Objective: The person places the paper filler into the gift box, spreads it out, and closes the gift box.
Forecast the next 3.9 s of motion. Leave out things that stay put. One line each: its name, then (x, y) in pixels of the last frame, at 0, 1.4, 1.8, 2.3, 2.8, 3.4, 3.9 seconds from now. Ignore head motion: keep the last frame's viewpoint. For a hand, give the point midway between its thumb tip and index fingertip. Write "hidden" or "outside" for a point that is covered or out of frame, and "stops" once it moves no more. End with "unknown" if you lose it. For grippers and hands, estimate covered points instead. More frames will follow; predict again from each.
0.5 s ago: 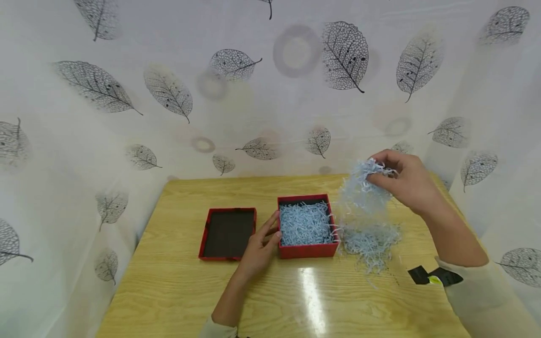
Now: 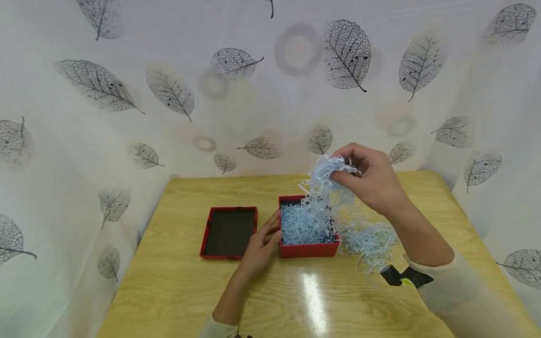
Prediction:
light blue shredded paper filler bunch: (328, 186) (308, 227) (303, 218) (303, 217) (306, 228) stops
right hand: (332, 170) (296, 211) (296, 236) (293, 240) (295, 222) (293, 237) (293, 235)

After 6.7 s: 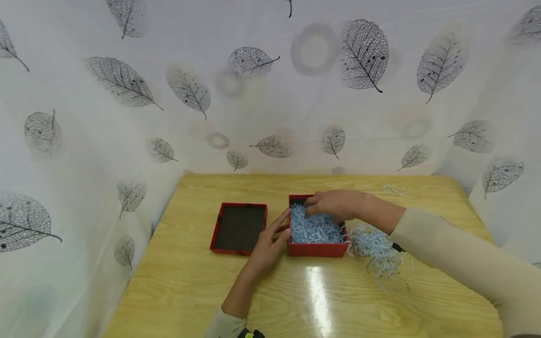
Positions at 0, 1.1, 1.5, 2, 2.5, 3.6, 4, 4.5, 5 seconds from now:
light blue shredded paper filler bunch: (376, 248) (376, 248) (376, 248) (376, 248) (365, 240) (322, 199) (308, 215) (314, 222) (307, 227)
right hand: (318, 221) (337, 207) (382, 194) (379, 205) (363, 248) (325, 201) (307, 213) (314, 222) (305, 232)

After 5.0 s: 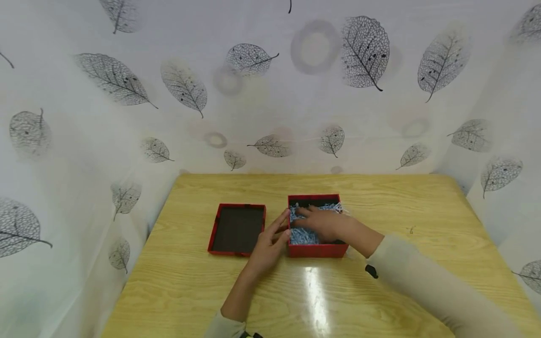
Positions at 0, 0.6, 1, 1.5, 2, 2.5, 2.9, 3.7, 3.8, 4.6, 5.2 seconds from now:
right hand: (304, 232) (311, 225) (312, 234) (302, 235) (332, 215) (347, 239) (347, 229) (317, 219) (323, 218) (305, 232) (348, 231)

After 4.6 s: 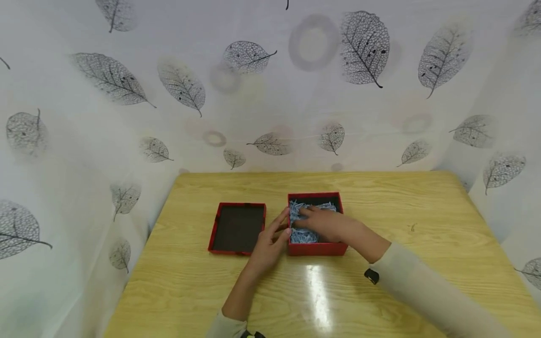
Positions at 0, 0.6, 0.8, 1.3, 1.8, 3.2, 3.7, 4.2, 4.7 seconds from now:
right hand: (305, 231) (348, 229) (349, 247) (349, 245) (353, 217) (305, 234) (311, 232) (308, 237) (314, 226)

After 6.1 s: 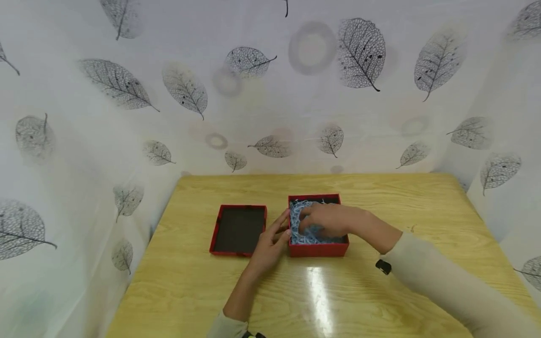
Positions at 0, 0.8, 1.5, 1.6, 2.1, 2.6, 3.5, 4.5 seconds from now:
right hand: (308, 235) (303, 230) (296, 226) (297, 225) (302, 224) (305, 228) (304, 224) (315, 232)

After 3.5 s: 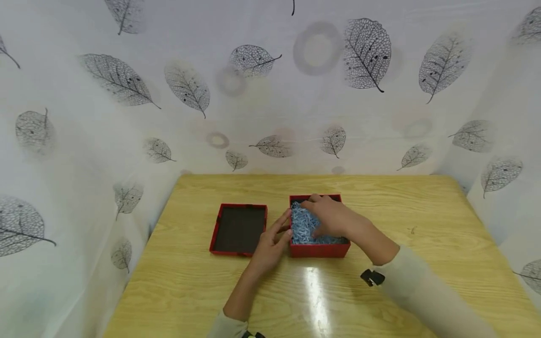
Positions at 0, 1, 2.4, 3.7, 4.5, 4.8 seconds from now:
light blue shredded paper filler bunch: (308, 226) (313, 229) (312, 228) (318, 238) stops
red gift box lid: (239, 229) (239, 229) (239, 229) (239, 230) (248, 218) (288, 200)
left hand: (291, 222) (291, 221) (289, 221) (205, 226) (220, 220) (254, 207)
right hand: (305, 224) (316, 232) (315, 232) (259, 242) (273, 232) (314, 205)

